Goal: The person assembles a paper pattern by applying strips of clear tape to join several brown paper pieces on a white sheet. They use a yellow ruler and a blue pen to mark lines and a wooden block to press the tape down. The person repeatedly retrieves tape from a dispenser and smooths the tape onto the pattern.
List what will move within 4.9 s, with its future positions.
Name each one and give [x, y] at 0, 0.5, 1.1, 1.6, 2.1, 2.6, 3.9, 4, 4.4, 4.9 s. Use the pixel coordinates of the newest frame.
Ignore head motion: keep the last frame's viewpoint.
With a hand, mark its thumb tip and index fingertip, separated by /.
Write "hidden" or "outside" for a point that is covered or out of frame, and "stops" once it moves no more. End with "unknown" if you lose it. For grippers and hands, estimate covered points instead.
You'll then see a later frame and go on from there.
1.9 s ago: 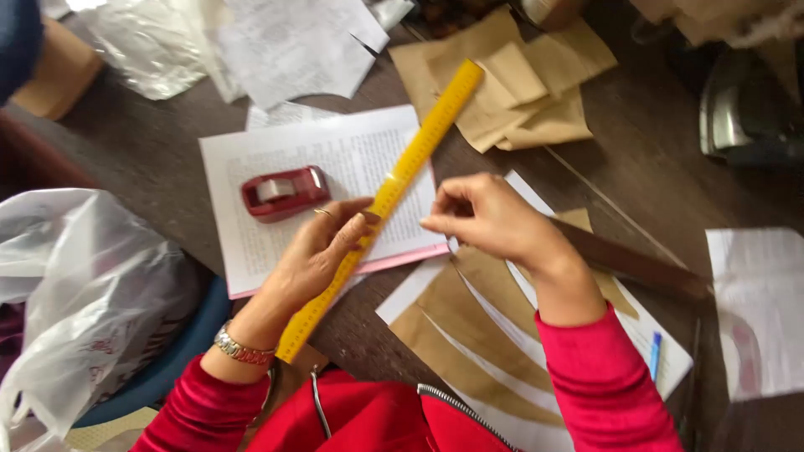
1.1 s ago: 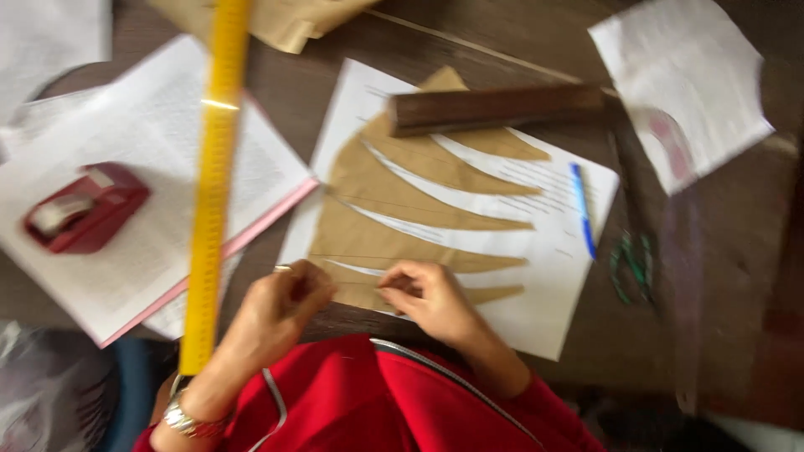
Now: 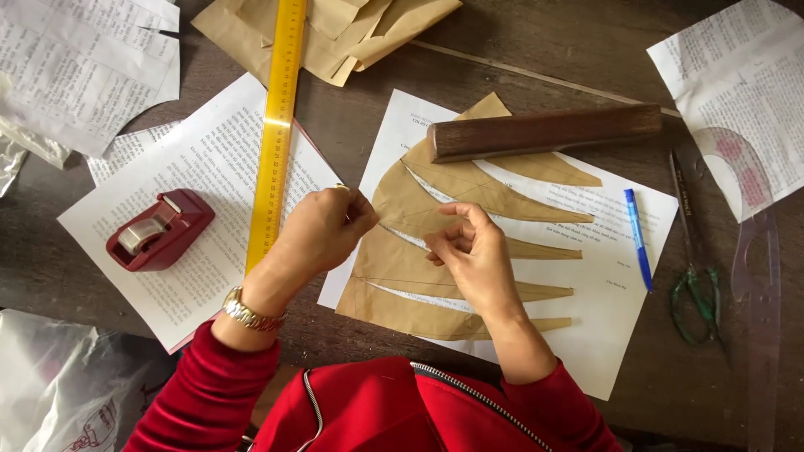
left hand: [372, 216]/[361, 225] [371, 223]/[365, 228] [372, 220]/[363, 225] [372, 218]/[364, 226] [372, 217]/[361, 226] [371, 217]/[362, 226] [410, 280]/[405, 235] [411, 282]/[407, 236] [413, 284]/[409, 235] [421, 294]/[434, 244]
right hand: [426, 240]/[437, 214] [424, 240]/[435, 226] [420, 238]/[432, 229] [419, 238]/[429, 230] [418, 240]/[428, 232] [420, 240]/[428, 234] [416, 241]/[424, 237] [416, 243]/[423, 237] [473, 236]/[477, 234] [472, 290]/[472, 285]

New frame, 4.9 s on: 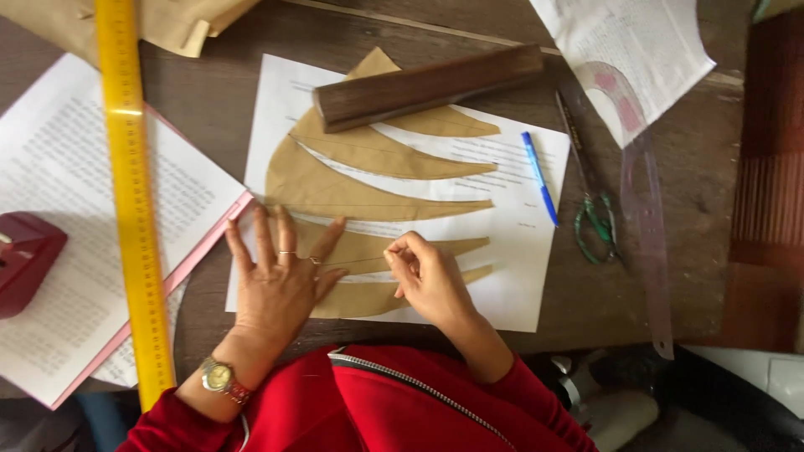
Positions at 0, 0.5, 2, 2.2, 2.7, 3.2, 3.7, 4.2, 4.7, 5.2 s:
clear tape strip: hidden hidden outside [6, 210] [8, 207] [32, 190] [56, 197] [369, 240] [472, 228] [464, 239]
left hand: [341, 273]/[344, 220] [281, 268]/[268, 219] outside outside [17, 230]/[1, 227] [22, 191]/[21, 190] [48, 209]/[42, 208] [328, 236]/[322, 240] [436, 235]/[445, 206] [434, 245]/[432, 241]
right hand: [390, 258]/[390, 253] [381, 250]/[378, 250] [24, 210]/[39, 197] [37, 189]/[48, 180] [45, 193]/[42, 186] [46, 193]/[39, 186] [92, 177]/[79, 170] [394, 235]/[392, 227] [496, 230]/[498, 219] [484, 237]/[490, 227]

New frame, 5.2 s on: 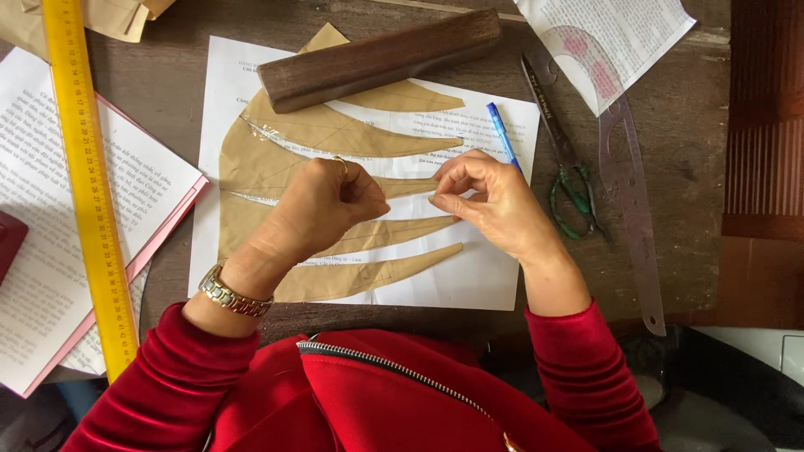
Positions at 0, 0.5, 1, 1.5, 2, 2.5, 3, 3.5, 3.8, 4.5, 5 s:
clear tape strip: [410, 203] [394, 223] [385, 224] [394, 225] [394, 225] [395, 225] [395, 224] [413, 225] stops
left hand: [381, 212]/[380, 208] [362, 225]/[363, 221] [357, 228]/[354, 207] [372, 229]/[359, 219] [374, 221]/[362, 218] [375, 219]/[364, 214] [371, 219]/[371, 207] [385, 234]/[404, 217] [383, 252]/[397, 212] [282, 236]/[291, 226] [185, 292]/[193, 274]
right hand: [431, 200]/[439, 190] [417, 219]/[420, 187] [406, 222]/[413, 200] [415, 223]/[423, 203] [415, 220]/[423, 206] [415, 219]/[422, 207] [417, 219]/[426, 210] [434, 217]/[437, 202] [421, 258]/[408, 226] [479, 233]/[469, 213] [487, 243]/[483, 237]

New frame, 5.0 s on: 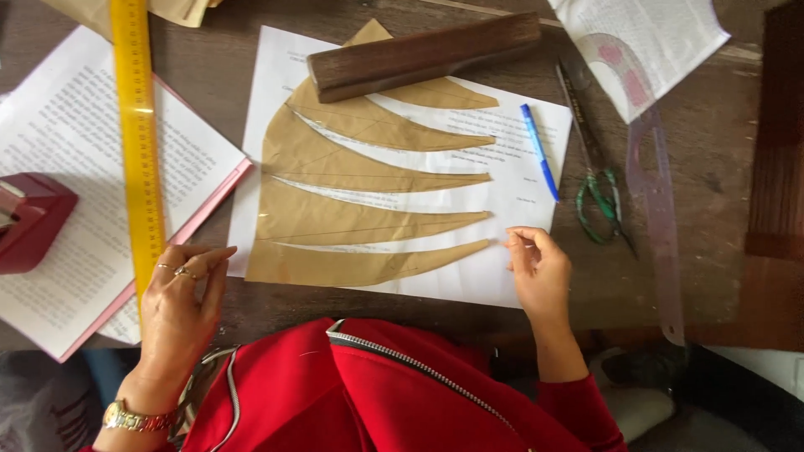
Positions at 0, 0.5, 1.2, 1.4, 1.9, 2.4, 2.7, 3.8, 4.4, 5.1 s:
yellow ruler: [139, 148] [139, 148] [139, 148] [139, 148] [141, 114] [156, 147] [127, 148] [452, 345] [458, 350] [461, 352]
blue pen: [540, 152] [540, 152] [540, 152] [540, 152] [547, 142] [623, 182] [642, 213] [586, 198] stops
left hand: [222, 264]/[231, 248] [254, 268]/[261, 252] [280, 267]/[291, 253] [253, 235]/[256, 213] [182, 159]/[112, 144] [183, 143]/[132, 142] [148, 157]/[142, 156] [472, 328]/[451, 305] [475, 331]/[458, 307] [473, 331]/[459, 308]
right hand: [514, 237]/[509, 232] [483, 246]/[485, 243] [535, 248]/[535, 246] [583, 208]/[583, 203] [550, 168]/[553, 159] [590, 196]/[596, 190] [621, 214]/[607, 205] [593, 202]/[550, 185] [550, 208]/[546, 198] [552, 206]/[548, 197]

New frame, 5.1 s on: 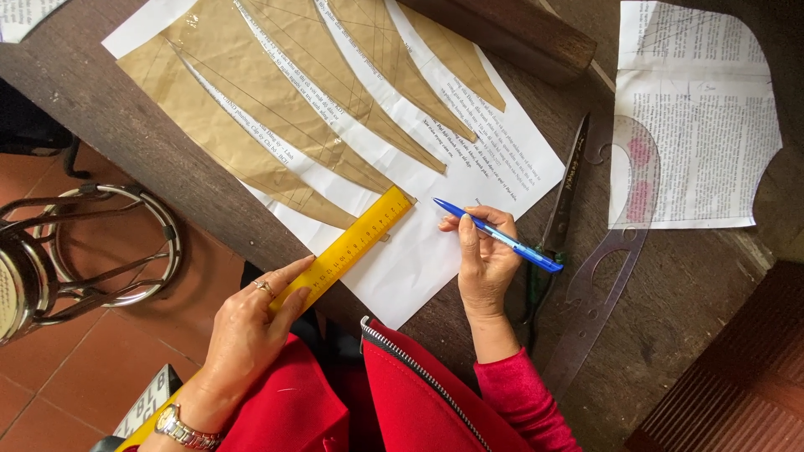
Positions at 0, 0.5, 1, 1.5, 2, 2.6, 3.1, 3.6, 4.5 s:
yellow ruler: [279, 309] [277, 310] [276, 308] [275, 308] [276, 309] [143, 191] outside outside outside
blue pen: [499, 236] [460, 256] [451, 255] [449, 256] [449, 255] [524, 195] [497, 181] [486, 157] [486, 157]
slashed brown paper pattern: [308, 75] [308, 75] [308, 75] [308, 75] [308, 75] [308, 75] [308, 75] [308, 75] [325, 72]
left hand: [301, 292]/[308, 262] [300, 292]/[308, 261] [301, 292]/[308, 261] [302, 291]/[309, 266] [302, 290]/[310, 263] [119, 194]/[109, 152] outside [231, 19]/outside outside
right hand: [466, 221]/[470, 214] [424, 243]/[421, 236] [419, 241]/[415, 238] [417, 242]/[415, 239] [417, 241]/[415, 237] [494, 191]/[520, 222] [510, 165]/[522, 174] [461, 80]/[451, 97] [380, 232]/[371, 246]

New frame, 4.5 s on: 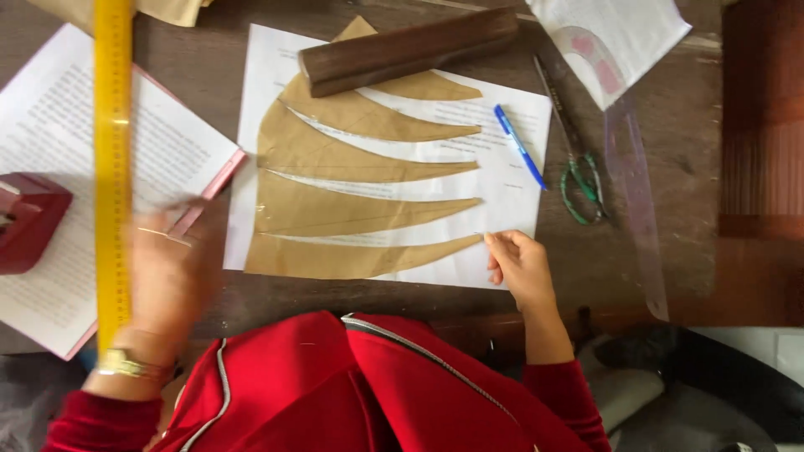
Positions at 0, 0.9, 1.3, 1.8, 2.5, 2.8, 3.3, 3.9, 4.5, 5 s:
left hand: [187, 227]/[198, 223] [294, 260]/[300, 250] [294, 260]/[301, 248] [294, 257]/[301, 243] [360, 274]/[377, 261] [365, 274]/[379, 260] [372, 274]/[382, 256] [376, 276]/[386, 259] stops
right hand: [487, 236]/[486, 249] [478, 237]/[480, 241] [438, 275]/[427, 259] [451, 270]/[437, 251] [460, 265]/[446, 244] [462, 266]/[449, 250] [461, 264]/[452, 249] [457, 268]/[449, 253] [482, 237]/[487, 231] [468, 236]/[472, 239]

